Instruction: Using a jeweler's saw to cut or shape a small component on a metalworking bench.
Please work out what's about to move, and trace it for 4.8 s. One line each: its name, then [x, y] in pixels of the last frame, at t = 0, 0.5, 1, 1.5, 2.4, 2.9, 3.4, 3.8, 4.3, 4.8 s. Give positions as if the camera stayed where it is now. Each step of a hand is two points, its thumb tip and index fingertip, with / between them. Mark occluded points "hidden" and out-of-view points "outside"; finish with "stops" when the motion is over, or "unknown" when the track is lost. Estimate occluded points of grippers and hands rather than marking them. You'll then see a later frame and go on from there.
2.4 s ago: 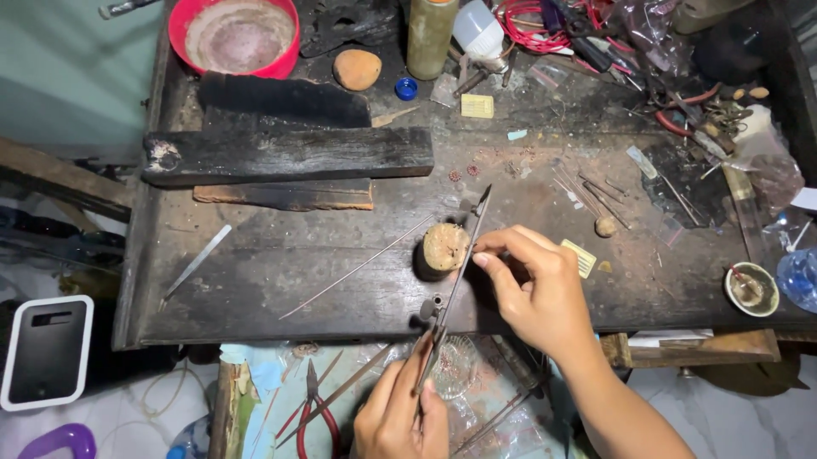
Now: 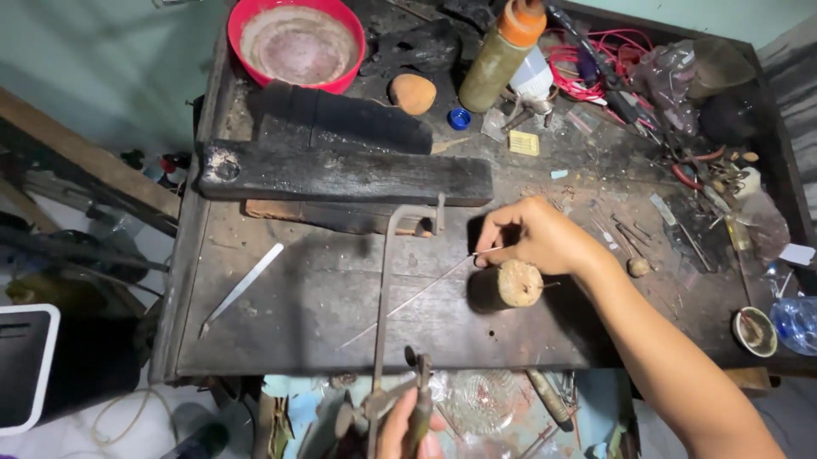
jeweler's saw: hidden [382, 293] [473, 302] [477, 292] [472, 306] [463, 298] [463, 294] [467, 282] [465, 301] [464, 301]
thin metal rod with wire coil: hidden hidden [503, 259] [487, 252] [483, 254] [485, 257] [480, 265] stops
right hand: [482, 257]/[480, 257] [485, 352]/[492, 351] [508, 260]/[501, 260] [491, 252]/[487, 257] [489, 253]/[483, 255] [489, 256]/[482, 256] [487, 272]/[484, 273] stops

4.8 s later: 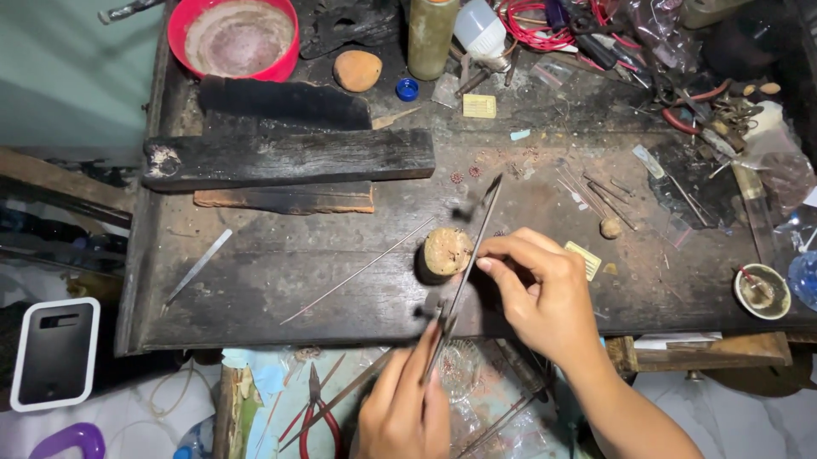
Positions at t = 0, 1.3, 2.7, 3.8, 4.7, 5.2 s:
jeweler's saw: [460, 288] [472, 257] [463, 271] [458, 274] [443, 308] [402, 298]
thin metal rod with wire coil: [477, 255] [480, 256] [477, 257] [475, 259] [487, 252] [504, 247]
left hand: [429, 371]/[434, 324] [443, 348]/[442, 304] [435, 359]/[438, 315] [435, 363]/[437, 321] [418, 391]/[427, 356] [399, 378]/[402, 349]
right hand: [484, 258]/[478, 259] [485, 257]/[480, 258] [484, 259]/[476, 261] [482, 261]/[475, 262] [494, 255]/[487, 254] [515, 252]/[503, 250]

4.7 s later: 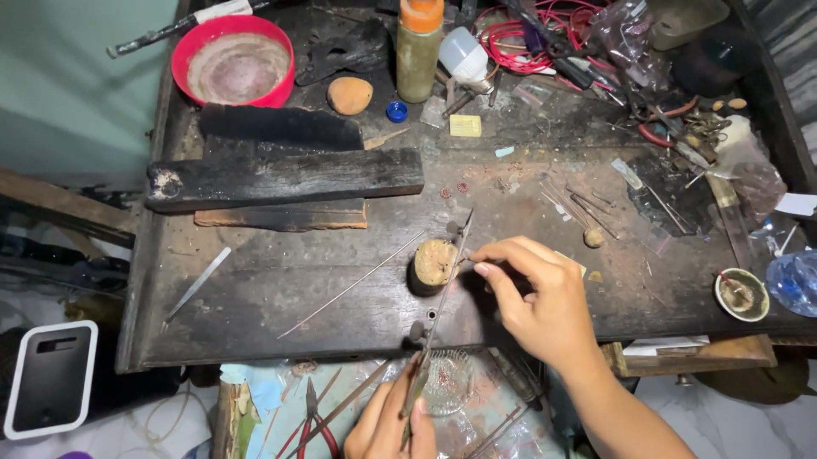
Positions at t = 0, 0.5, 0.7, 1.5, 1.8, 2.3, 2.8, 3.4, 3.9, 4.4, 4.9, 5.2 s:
jeweler's saw: [434, 316] [396, 309] [406, 316] [400, 321] [400, 320] [400, 324] [403, 323] [394, 317] [457, 302] [453, 297] stops
thin metal rod with wire coil: [474, 261] [487, 256] [482, 254] [467, 357] [467, 364] [485, 301] [465, 264] [456, 368] [471, 241] [465, 237] stops
left hand: [411, 397]/[419, 363] [394, 387]/[396, 358] [398, 383]/[402, 365] [397, 387]/[398, 361] [396, 389]/[399, 363] [397, 389]/[398, 365] [397, 390]/[400, 370] [394, 390]/[396, 371] [420, 384]/[430, 340] [416, 373]/[427, 331] stops
right hand: [480, 264]/[474, 264] [497, 260]/[486, 259] [497, 256]/[484, 253] [484, 316]/[470, 300] [482, 323]/[463, 307] [489, 294]/[476, 282] [450, 273]/[451, 259] [446, 368]/[437, 360] [476, 242]/[468, 242] [470, 239]/[463, 238] [471, 240]/[467, 237] [470, 239]/[470, 241]

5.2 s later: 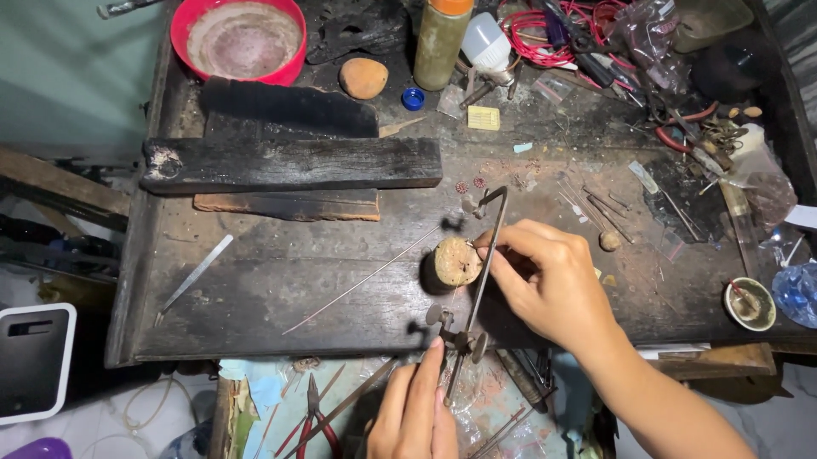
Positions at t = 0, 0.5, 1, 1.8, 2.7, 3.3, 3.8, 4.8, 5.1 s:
jeweler's saw: [472, 306] [467, 302] [470, 315] [472, 288] [476, 282] [477, 278] [476, 278] [472, 294] [459, 319]
thin metal rod with wire coil: [484, 249] [484, 249] [485, 249] [483, 275] stops
left hand: [427, 389]/[443, 345] [427, 395]/[445, 341] [424, 398]/[437, 355] [420, 382]/[443, 326] [437, 374]/[447, 326] [440, 369]/[447, 325] [442, 371]/[446, 326] [437, 385]/[443, 336] [426, 403]/[435, 358]
right hand: [491, 250]/[489, 252] [491, 251]/[489, 253] [490, 250]/[486, 252] [485, 277]/[488, 280] [486, 276]/[484, 279] stops

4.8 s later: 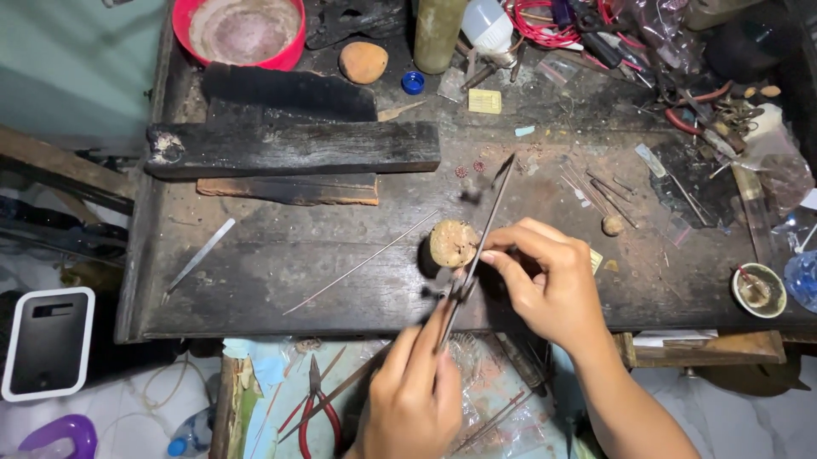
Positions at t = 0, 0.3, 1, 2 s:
jeweler's saw: [474, 264] [460, 288] [462, 291] [463, 283]
left hand: [438, 352]/[444, 303] [427, 369]/[436, 325] [426, 371]/[437, 328] [430, 369]/[440, 320]

